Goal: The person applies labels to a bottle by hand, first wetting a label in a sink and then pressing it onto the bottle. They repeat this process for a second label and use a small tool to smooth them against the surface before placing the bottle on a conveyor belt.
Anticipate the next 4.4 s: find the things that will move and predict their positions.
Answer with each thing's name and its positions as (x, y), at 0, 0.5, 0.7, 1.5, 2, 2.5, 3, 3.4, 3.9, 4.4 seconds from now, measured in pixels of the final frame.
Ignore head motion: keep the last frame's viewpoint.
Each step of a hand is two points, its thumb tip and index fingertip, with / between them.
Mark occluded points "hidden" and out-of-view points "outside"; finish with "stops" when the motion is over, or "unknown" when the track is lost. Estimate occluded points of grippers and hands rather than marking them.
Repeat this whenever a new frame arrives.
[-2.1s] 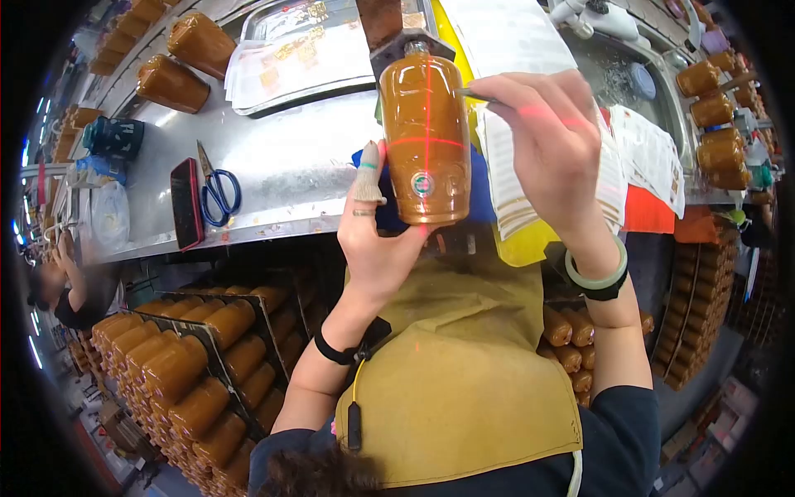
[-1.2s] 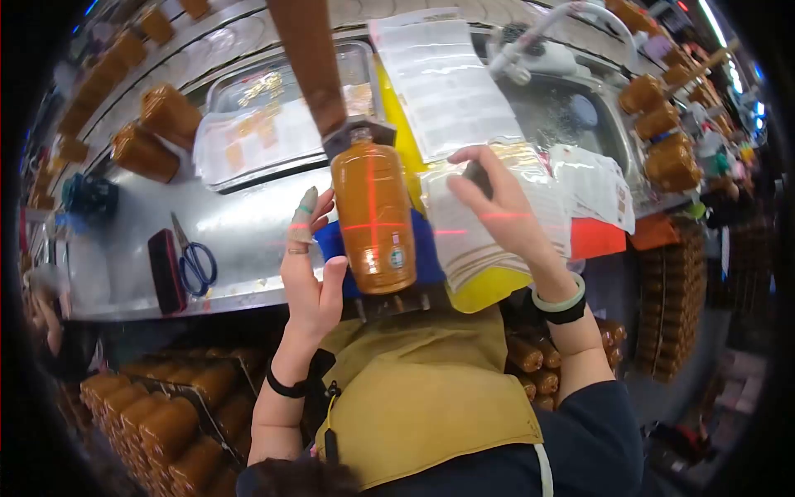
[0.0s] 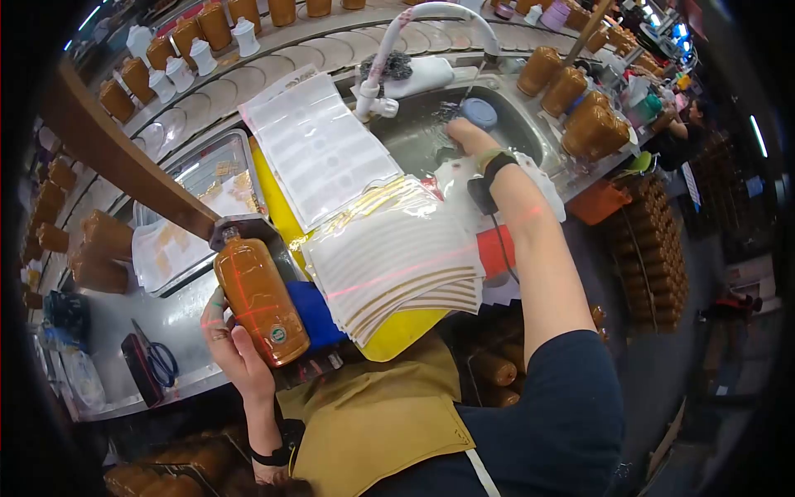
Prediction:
brown ceramic bottle: (261, 298) (264, 301) (260, 298) (262, 302) (268, 309) (262, 304) (253, 303) (245, 305) (248, 302) (251, 301)
dark flat scraper card: hidden hidden hidden hidden hidden hidden (284, 260) (265, 268) (262, 254) (293, 292)
gold character label with red logo: hidden hidden hidden hidden hidden (305, 228) (258, 287) (244, 298) (245, 291) (249, 288)
left hand: (235, 325)/(221, 291) (230, 320)/(220, 286) (222, 318)/(215, 290) (236, 295)/(226, 273) (257, 349)/(232, 316) (292, 350)/(229, 310) (287, 348)/(226, 307) (281, 352)/(221, 296) (251, 315)/(229, 279) (238, 310)/(229, 281)
right hand: (446, 122)/(440, 120) (536, 199)/(528, 185) (508, 216)/(502, 203) (468, 147)/(471, 142) (412, 142)/(412, 138) (315, 214)/(306, 208) (265, 275)/(257, 270) (238, 283)/(241, 279) (234, 268)/(237, 261) (260, 297)/(264, 250)

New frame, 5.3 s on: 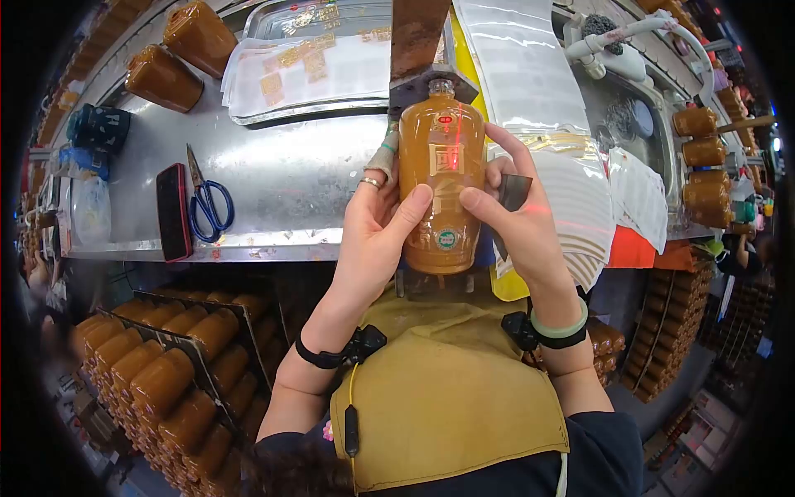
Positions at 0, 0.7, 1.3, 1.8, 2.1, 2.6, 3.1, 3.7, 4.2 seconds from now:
dark flat scraper card: (511, 201) (505, 143) (504, 122) (511, 135) (508, 162) (509, 166) (520, 163) (534, 159) (509, 192)
left hand: (428, 187)/(405, 141) (446, 200)/(416, 140) (446, 201)/(416, 142) (441, 190)/(416, 133) (434, 148)/(406, 105) (430, 146)/(404, 106) (449, 163)/(406, 108) (422, 168)/(407, 125) (445, 188)/(405, 125)
right hand: (458, 198)/(484, 133) (447, 134)/(469, 99) (448, 111)/(452, 91) (464, 113)/(467, 95) (456, 153)/(476, 111) (457, 155)/(473, 111) (472, 145)/(482, 108) (489, 164)/(499, 118) (461, 199)/(477, 143)

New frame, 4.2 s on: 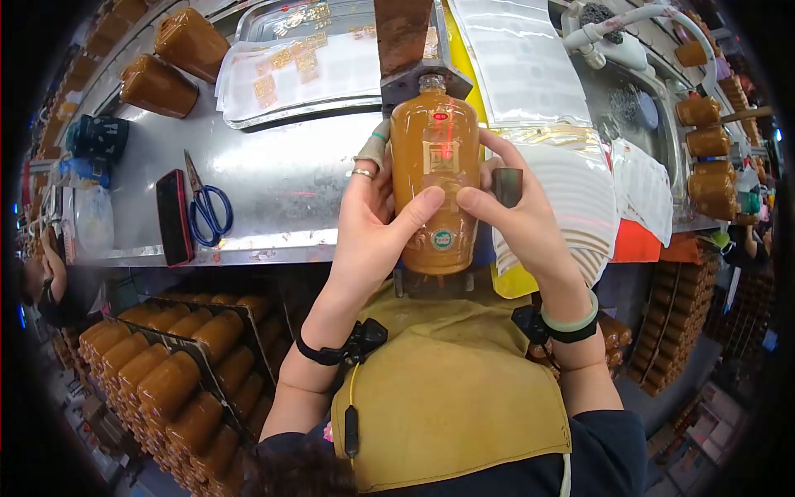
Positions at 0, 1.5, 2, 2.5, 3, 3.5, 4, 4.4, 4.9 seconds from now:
dark flat scraper card: (507, 188) (502, 184) (501, 185) (502, 185) (428, 180) (426, 265) (524, 123) (522, 81) (499, 118)
left hand: (438, 186)/(397, 122) (440, 192)/(398, 127) (423, 182)/(393, 131) (428, 185)/(397, 132) (383, 159)/(401, 131) (410, 176)/(395, 128) (425, 143)/(399, 102) (399, 121)/(401, 97) (431, 109)/(418, 91)
right hand: (456, 197)/(473, 138) (452, 200)/(467, 142) (451, 200)/(466, 144) (452, 205)/(469, 146) (483, 202)/(462, 185) (477, 266)/(452, 257) (537, 118)/(526, 85) (535, 70)/(518, 38) (451, 121)/(458, 101)

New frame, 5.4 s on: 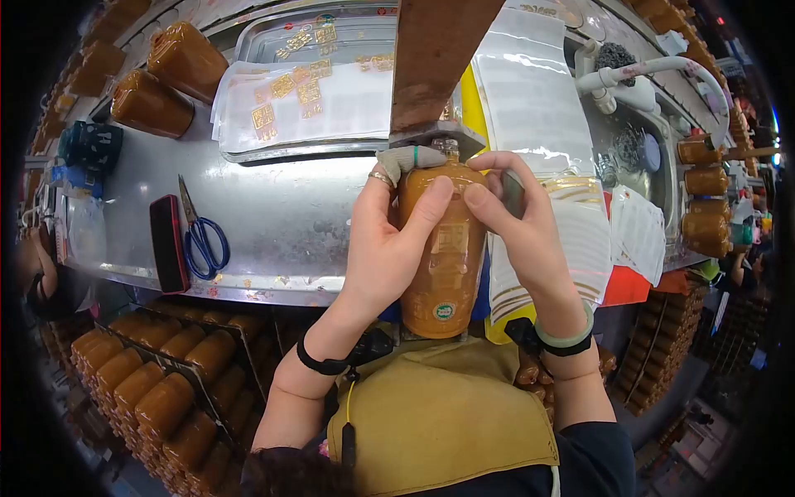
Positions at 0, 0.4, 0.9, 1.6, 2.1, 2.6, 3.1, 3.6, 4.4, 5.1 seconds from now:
dark flat scraper card: (512, 194) (480, 180) (516, 192) (555, 205) (399, 207) (479, 162) (501, 239) (521, 228) (515, 226) (440, 344)
left hand: (448, 186)/(439, 161) (378, 156)/(422, 146) (317, 181)/(370, 154) (447, 253)/(450, 189) (293, 228)/(356, 163) (296, 268)/(362, 186) (388, 311)/(396, 214) (460, 311)/(464, 242) (448, 246)/(442, 177) (273, 297)/(336, 197)
right hand: (463, 196)/(471, 166) (497, 175)/(483, 130) (438, 295)/(416, 278) (561, 199)/(577, 177) (425, 221)/(429, 203) (517, 178)/(509, 173) (494, 238)/(518, 211) (523, 226)/(540, 199) (523, 219)/(535, 191) (447, 330)/(443, 338)

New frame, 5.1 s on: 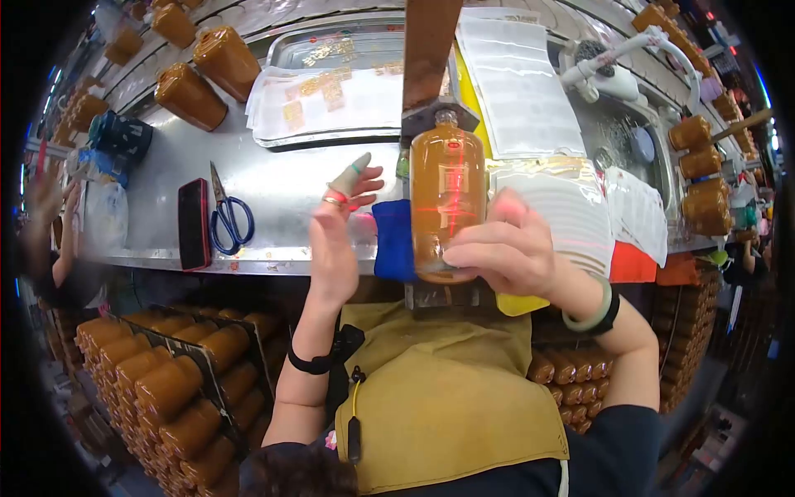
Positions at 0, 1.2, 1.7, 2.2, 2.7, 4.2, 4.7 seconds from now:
dark flat scraper card: (450, 268) (538, 237) (472, 295) (528, 211) (508, 176) (505, 170) (512, 199)
square gold seal label: hidden hidden (348, 107) (443, 191) (449, 184) (453, 178) (455, 179)
left hand: (305, 206)/(359, 156) (388, 56)/(387, 51) (340, 104)/(329, 74) (445, 197)/(428, 149) (450, 211)/(425, 164) (457, 213)/(418, 157) (441, 202)/(421, 160)
right hand: (456, 258)/(452, 258) (502, 223)/(514, 216) (459, 276)/(455, 256) (487, 204)/(494, 173) (459, 177)/(476, 134) (455, 169)/(468, 132) (520, 174)/(506, 152)

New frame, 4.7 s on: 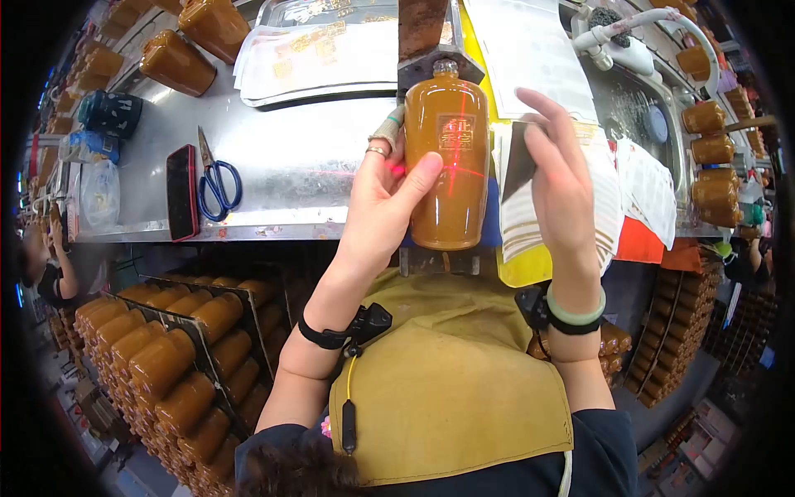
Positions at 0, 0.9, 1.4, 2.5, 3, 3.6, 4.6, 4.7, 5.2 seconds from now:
dark flat scraper card: (519, 159) (475, 226) (532, 195) (512, 150) (492, 73) (463, 144) (470, 178) (467, 170) (451, 130)
left hand: (439, 158)/(418, 113) (443, 159)/(418, 115) (392, 129)/(387, 98) (447, 155)/(415, 102) (471, 196)/(419, 122) (459, 232)/(420, 162) (454, 233)/(396, 137) (451, 234)/(394, 140) (459, 232)/(407, 146)
right hand: (529, 132)/(514, 107) (476, 208)/(477, 186) (527, 141)/(512, 131) (475, 139)/(484, 135) (507, 84)/(479, 38) (502, 165)/(479, 151) (483, 217)/(466, 208) (468, 247)/(454, 241) (472, 133)/(464, 121)

